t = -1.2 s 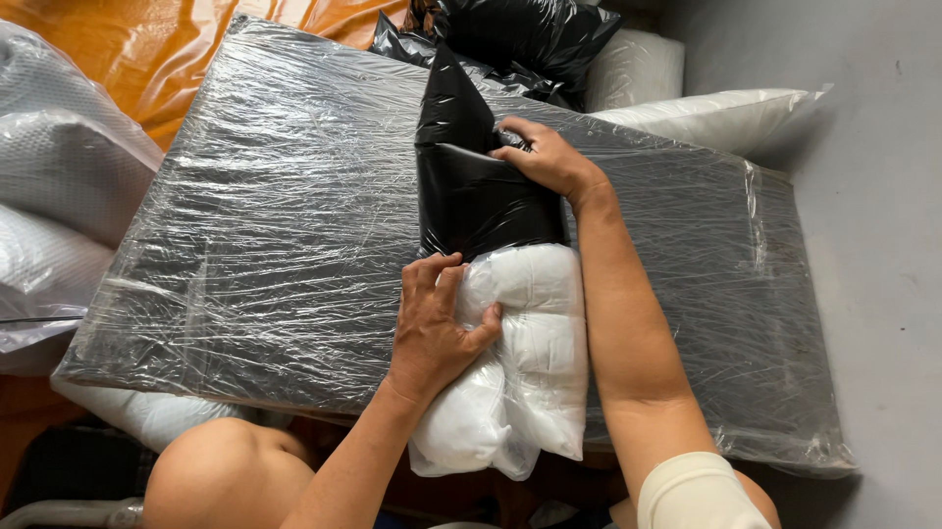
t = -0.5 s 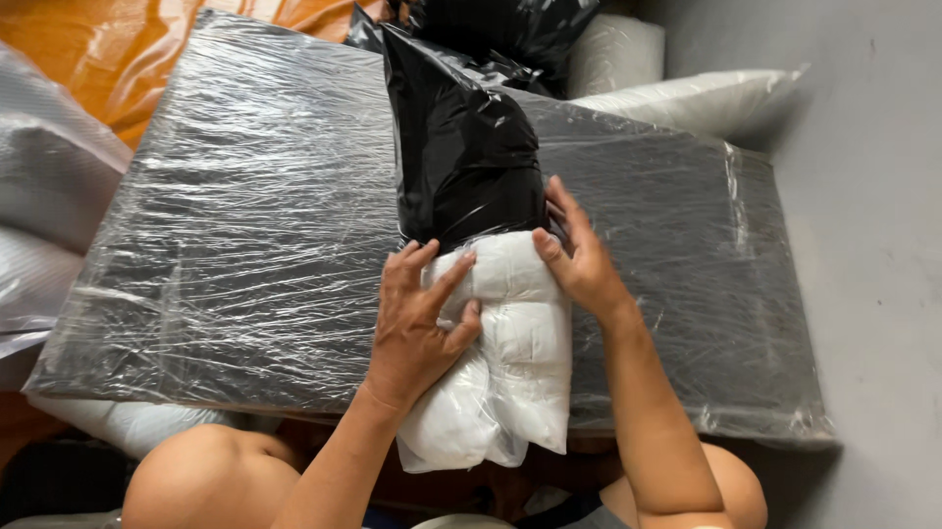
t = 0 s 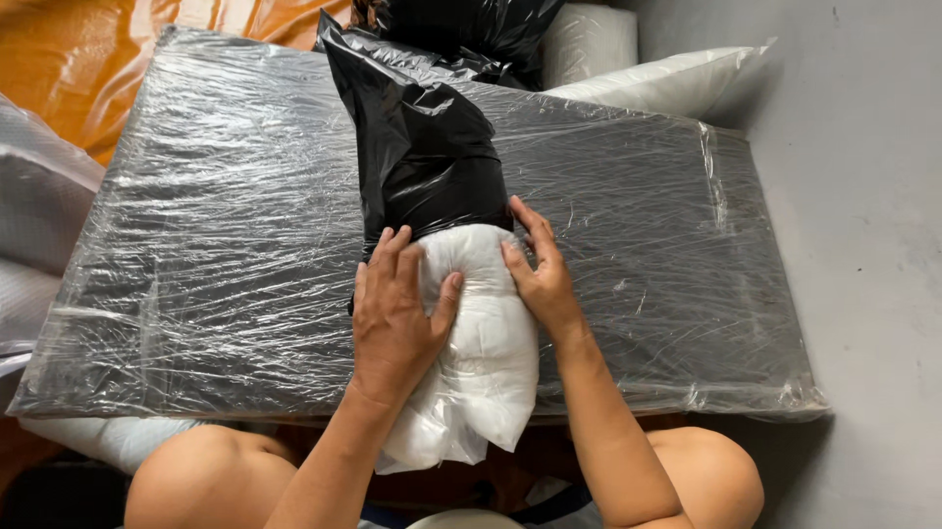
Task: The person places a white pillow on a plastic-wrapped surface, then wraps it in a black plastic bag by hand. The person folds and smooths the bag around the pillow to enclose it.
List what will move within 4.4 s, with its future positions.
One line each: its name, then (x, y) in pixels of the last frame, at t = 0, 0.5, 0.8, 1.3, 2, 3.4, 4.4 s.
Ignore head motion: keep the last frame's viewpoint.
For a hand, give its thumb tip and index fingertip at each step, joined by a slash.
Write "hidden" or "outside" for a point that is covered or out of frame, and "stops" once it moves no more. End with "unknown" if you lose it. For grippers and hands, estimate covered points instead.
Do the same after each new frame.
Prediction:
white pillow in clear plastic: (462, 345) (459, 343) (461, 340) (453, 339) (451, 341) (445, 342) (443, 343)
black plastic bag: (422, 147) (419, 148) (420, 145) (410, 150) (408, 154) (403, 161) (423, 154)
left hand: (462, 278)/(428, 251) (437, 273)/(431, 246) (435, 283)/(458, 230) (424, 277)/(443, 249) (428, 275)/(443, 250) (419, 266)/(429, 261) (407, 264)/(421, 244)
right hand: (505, 247)/(513, 200) (524, 231)/(509, 235) (493, 247)/(506, 220) (492, 227)/(491, 222) (484, 239)/(488, 221) (488, 235)/(489, 194) (485, 218)/(485, 227)

